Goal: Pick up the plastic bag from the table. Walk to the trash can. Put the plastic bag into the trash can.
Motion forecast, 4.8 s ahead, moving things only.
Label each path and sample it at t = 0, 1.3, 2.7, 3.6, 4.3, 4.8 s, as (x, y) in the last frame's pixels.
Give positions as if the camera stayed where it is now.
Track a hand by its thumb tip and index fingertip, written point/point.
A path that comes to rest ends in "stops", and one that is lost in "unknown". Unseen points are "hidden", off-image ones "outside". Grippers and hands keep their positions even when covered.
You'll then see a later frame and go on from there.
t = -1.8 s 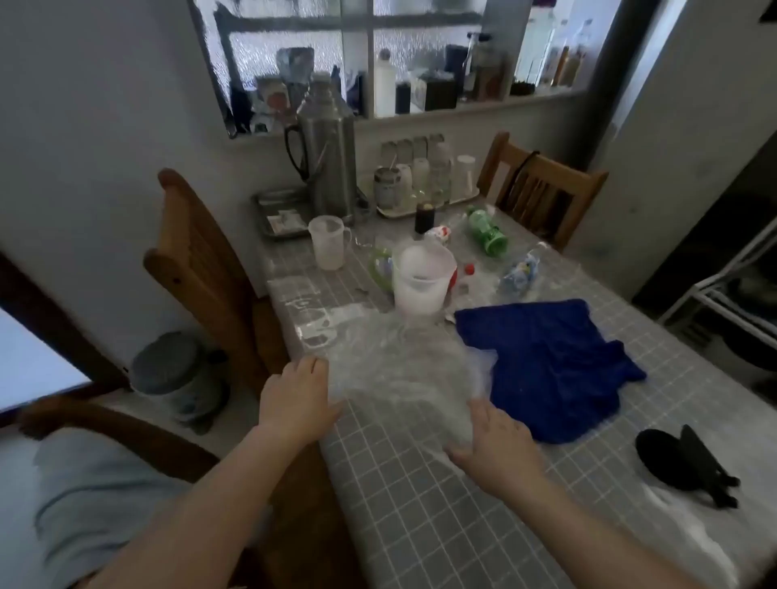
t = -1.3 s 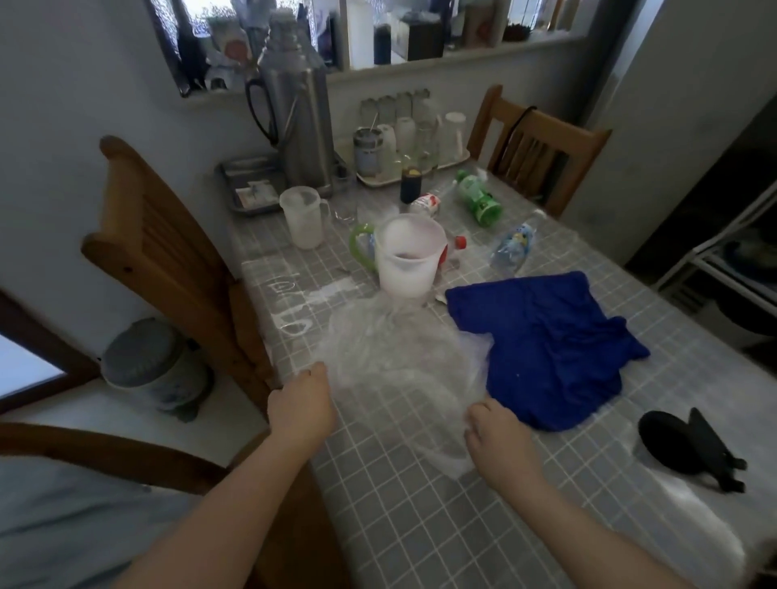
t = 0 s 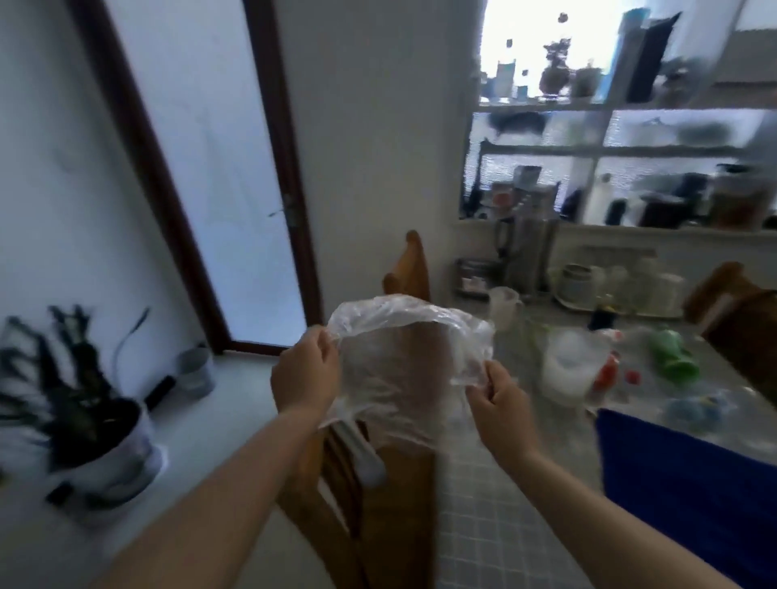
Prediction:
clear plastic bag: (407, 364) outside (147, 261) (178, 236) (157, 242) (156, 263)
left hand: (325, 332)/(328, 340) outside (111, 236)/(104, 230) (130, 235)/(139, 254) (134, 249)/(131, 257) (137, 264)/(130, 270)
right hand: (468, 385)/(466, 384) (33, 332)/(43, 335) (152, 244)/(189, 263) (198, 228)/(197, 230) (177, 230)/(177, 227) (172, 252)/(169, 257)

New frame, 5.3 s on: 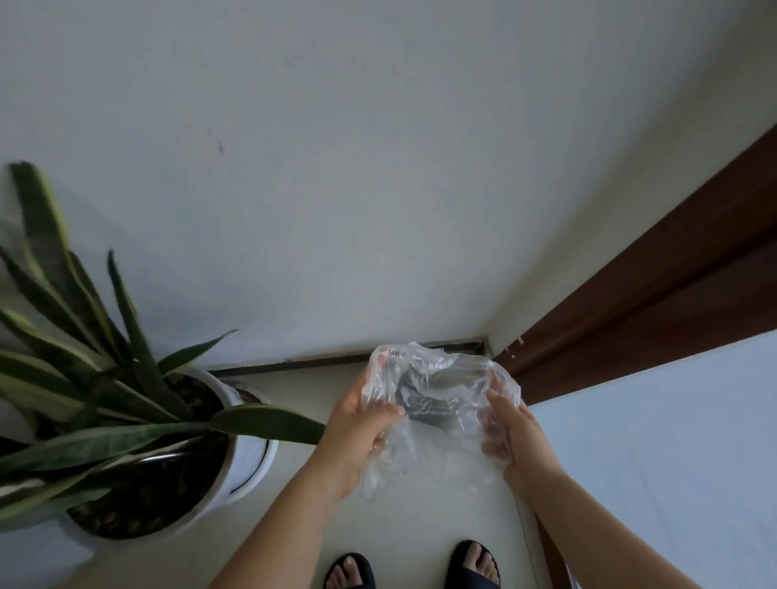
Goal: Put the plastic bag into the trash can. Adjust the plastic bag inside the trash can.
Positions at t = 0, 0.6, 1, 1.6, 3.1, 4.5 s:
clear plastic bag: (437, 413) (432, 400) (414, 405) (395, 407) (411, 409) (420, 413)
left hand: (403, 411)/(395, 371) (404, 393)/(394, 359) (389, 390)/(375, 358) (381, 386)/(371, 381) (372, 372)/(369, 381) (365, 459)/(381, 443)
right hand: (484, 395)/(480, 378) (462, 383)/(456, 375) (439, 390)/(429, 395) (416, 388)/(412, 400) (476, 378)/(472, 379) (486, 430)/(482, 421)

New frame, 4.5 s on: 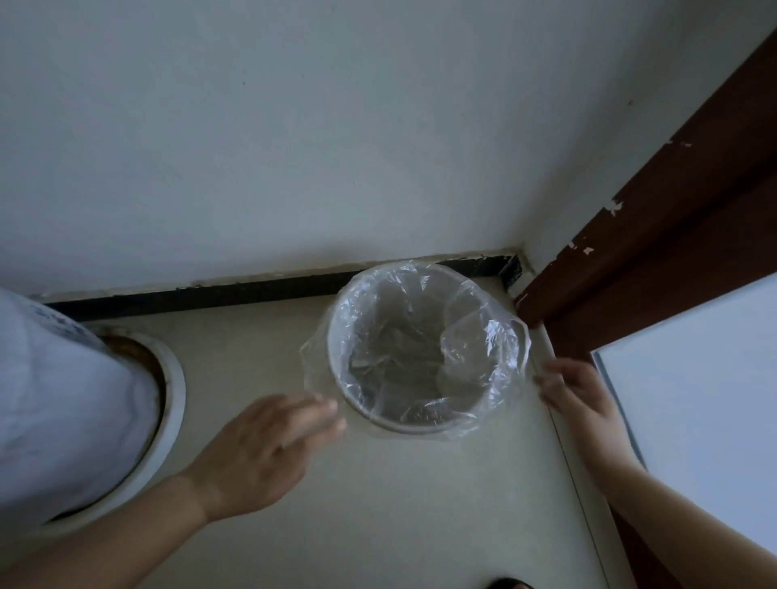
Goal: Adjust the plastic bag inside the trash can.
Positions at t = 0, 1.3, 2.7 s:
left hand: (312, 441)/(343, 409) (417, 367)/(409, 332) (367, 324)/(325, 271)
right hand: (546, 383)/(540, 365) (445, 356)/(419, 317) (467, 309)/(484, 263)

